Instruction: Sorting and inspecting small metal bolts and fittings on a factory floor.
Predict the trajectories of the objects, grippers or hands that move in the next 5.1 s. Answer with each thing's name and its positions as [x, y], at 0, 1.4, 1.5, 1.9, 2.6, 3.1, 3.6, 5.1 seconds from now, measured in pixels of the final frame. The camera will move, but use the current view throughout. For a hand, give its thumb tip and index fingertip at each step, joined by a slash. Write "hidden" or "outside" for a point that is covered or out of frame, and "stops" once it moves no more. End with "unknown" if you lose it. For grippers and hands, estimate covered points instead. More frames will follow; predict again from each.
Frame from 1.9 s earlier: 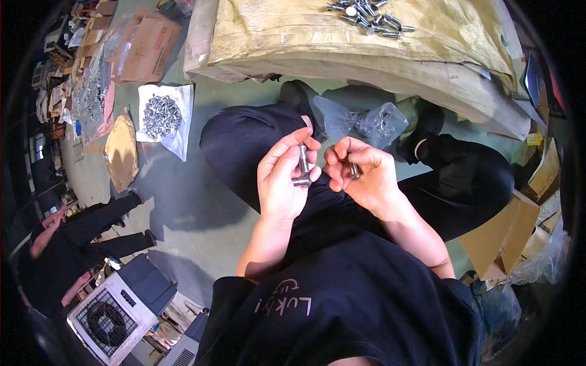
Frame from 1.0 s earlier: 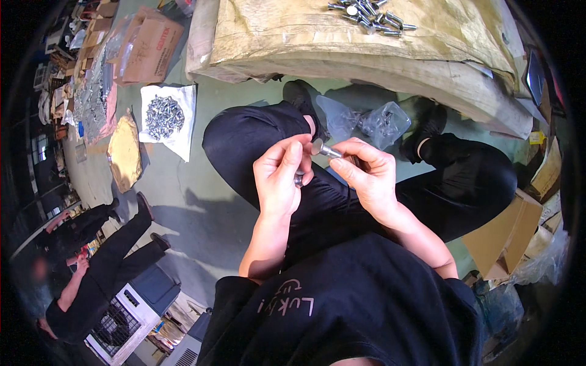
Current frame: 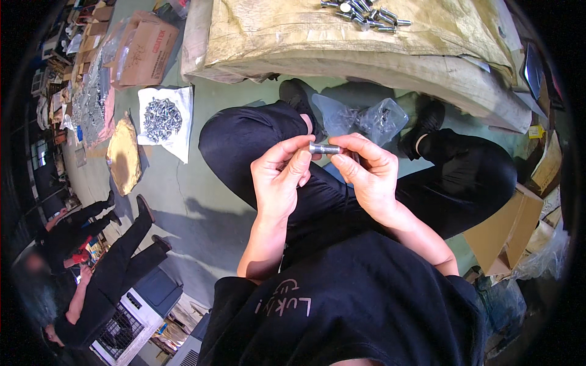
silver bolt: [324, 149] [323, 153] [323, 153] [325, 152] [358, 158] [360, 160] [361, 160] [345, 160]
silver bolt: hidden [285, 167] [285, 167] [288, 166] [322, 155] [324, 153] [324, 151] [312, 160]
left hand: [308, 153]/[309, 136] [313, 163]/[304, 138] [314, 163]/[303, 139] [308, 158]/[306, 136] [274, 139]/[303, 122] [307, 156]/[309, 139] [313, 161]/[302, 132] [291, 163]/[297, 169]
right hand: [334, 159]/[333, 143] [333, 165]/[332, 147] [332, 165]/[331, 148] [336, 162]/[333, 146] [327, 162]/[324, 151] [331, 161]/[330, 146] [330, 160]/[331, 144] [324, 157]/[316, 152]

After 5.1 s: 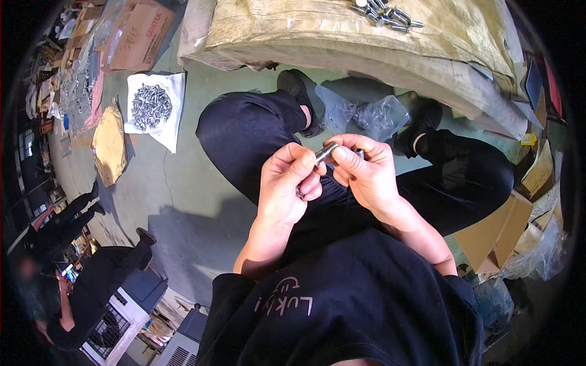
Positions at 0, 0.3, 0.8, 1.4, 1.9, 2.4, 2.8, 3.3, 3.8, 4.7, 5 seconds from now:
small bunch of steel bolts: hidden hidden hidden hidden hidden hidden hidden [371, 158] [353, 166] hidden hidden
silver bolt: [325, 152] [326, 152] [328, 150] [335, 148] [330, 151] [336, 149] [345, 148] [337, 152] [294, 161] hidden hidden
silver bolt: hidden hidden hidden hidden hidden hidden hidden hidden hidden [247, 183] [311, 156]
silver bolt: hidden [301, 192] hidden hidden hidden [300, 180] hidden hidden hidden [230, 204] [280, 179]
left hand: [303, 153]/[308, 160] [304, 151]/[312, 158] [325, 162]/[316, 148] [330, 162]/[321, 152] [326, 161]/[319, 146] [327, 156]/[317, 144] [316, 152]/[320, 136] [331, 165]/[324, 145] [288, 165]/[282, 151] [230, 183]/[220, 165] [283, 148]/[289, 131]
right hand: [339, 149]/[329, 144] [342, 150]/[331, 141] [345, 148]/[335, 138] [348, 148]/[338, 138] [343, 153]/[338, 139] [348, 153]/[339, 141] [362, 148]/[351, 134] [352, 157]/[342, 140] [345, 140]/[333, 140] [303, 169]/[292, 165] [326, 159]/[320, 150]

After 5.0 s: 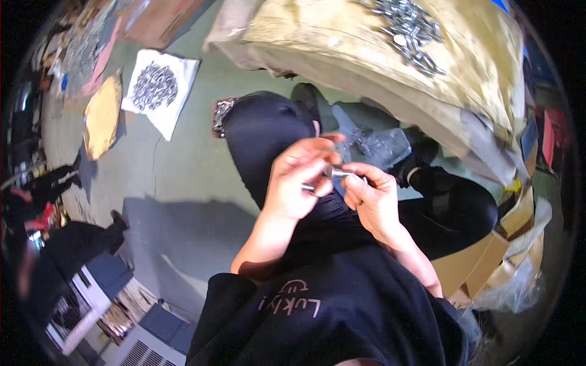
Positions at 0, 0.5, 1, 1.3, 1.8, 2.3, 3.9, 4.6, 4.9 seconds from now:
small bunch of steel bolts: hidden [380, 184] [382, 182] [382, 182] [380, 182] [370, 198] [476, 212] [438, 197] [423, 192]
silver bolt: [340, 172] [356, 169] [356, 168] [358, 169] [357, 170] [362, 172] [476, 188] [407, 177] [405, 173]
silver bolt: [308, 188] hidden hidden hidden hidden hidden hidden [383, 173] hidden
left hand: [317, 159]/[326, 144] [345, 172]/[344, 151] [343, 178]/[344, 152] [347, 179]/[346, 156] [345, 179]/[344, 154] [360, 183]/[362, 164] [391, 173]/[396, 161] [395, 178]/[399, 161] [393, 169]/[397, 159]
right hand: [351, 177]/[345, 168] [359, 181]/[360, 164] [361, 179]/[361, 162] [362, 177]/[363, 159] [362, 178]/[361, 162] [370, 173]/[353, 168] [484, 193]/[478, 190] [418, 186]/[412, 177] [411, 184]/[409, 176]

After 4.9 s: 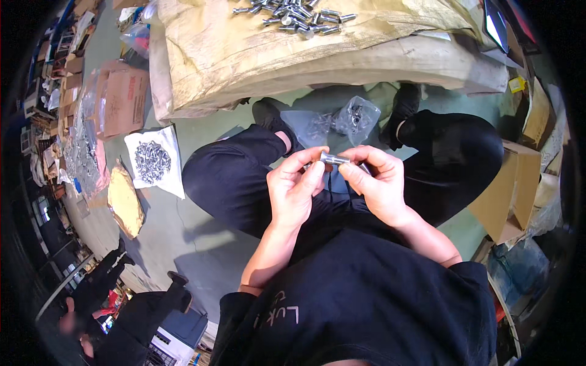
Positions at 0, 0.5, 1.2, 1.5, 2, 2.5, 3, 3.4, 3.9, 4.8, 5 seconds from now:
small bunch of steel bolts: [364, 168] hidden hidden hidden hidden hidden [351, 168] [336, 160] [359, 134] hidden hidden
silver bolt: [334, 159] [182, 194] hidden hidden hidden hidden hidden hidden hidden hidden hidden
silver bolt: hidden hidden hidden hidden [316, 170] [312, 172] [168, 196] hidden hidden hidden hidden
left hand: [317, 163]/[322, 149] [179, 200]/[183, 201] [211, 215]/[189, 199] [294, 194]/[279, 150] [312, 195]/[296, 162] [307, 186]/[299, 163] [167, 205]/[168, 200] [217, 175]/[218, 177] [170, 199]/[170, 194] [287, 80]/[283, 69] [304, 35]/[285, 15]
right hand: [343, 168]/[340, 160] [344, 153]/[337, 152] [305, 173]/[301, 173] [305, 191]/[306, 186] [331, 167]/[321, 161] [325, 176]/[317, 165] [345, 149]/[335, 150] [341, 151]/[327, 138] [367, 122]/[353, 110] [375, 108]/[367, 99] [374, 95]/[367, 88]

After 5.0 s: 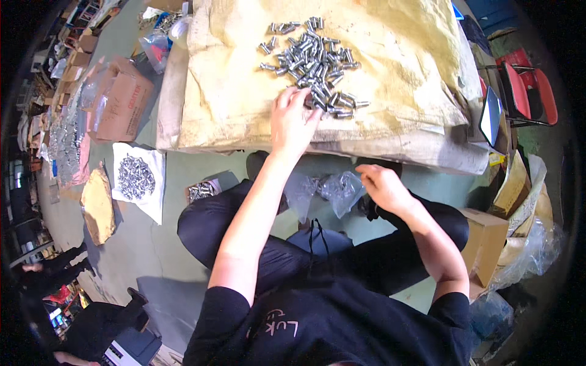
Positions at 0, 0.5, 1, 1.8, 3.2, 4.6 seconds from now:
left hand: [319, 112]/[306, 88] [332, 85]/[321, 65] [327, 106]/[321, 80] [321, 106]/[319, 88] [304, 97]/[303, 86] [302, 73]/[286, 59]
right hand: [366, 178]/[360, 170] [355, 206]/[346, 194] [349, 212]/[343, 202] [348, 216]/[344, 208] [348, 218]/[343, 210] [355, 212]/[349, 197]

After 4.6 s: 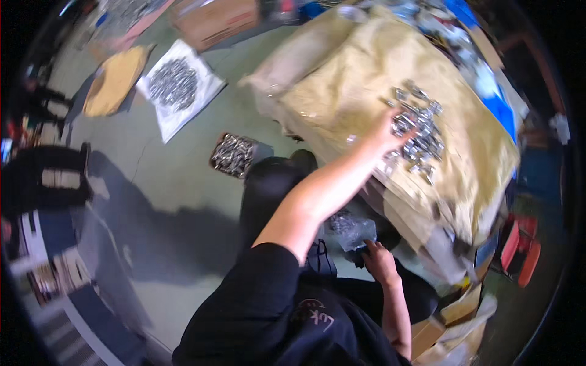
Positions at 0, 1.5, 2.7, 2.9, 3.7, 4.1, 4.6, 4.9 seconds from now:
handful of silver bolts: [400, 125] [346, 260] [340, 263] [339, 264] [336, 263] [202, 186] [209, 188] [228, 237]
silver bolt: hidden [371, 257] [361, 256] [359, 257] [360, 256] [208, 159] hidden hidden
left hand: [415, 137]/[412, 118] [359, 253]/[362, 249] [350, 257]/[359, 245] [350, 255]/[361, 244] [350, 256]/[358, 242] [199, 164]/[205, 155] [206, 173]/[210, 173] [221, 215]/[249, 214]
right hand: [365, 255]/[367, 241] [370, 265]/[385, 246] [368, 268]/[366, 259] [363, 268]/[365, 258] [361, 267]/[367, 255] [367, 255]/[365, 244] [357, 243]/[356, 235] [321, 250]/[320, 239]

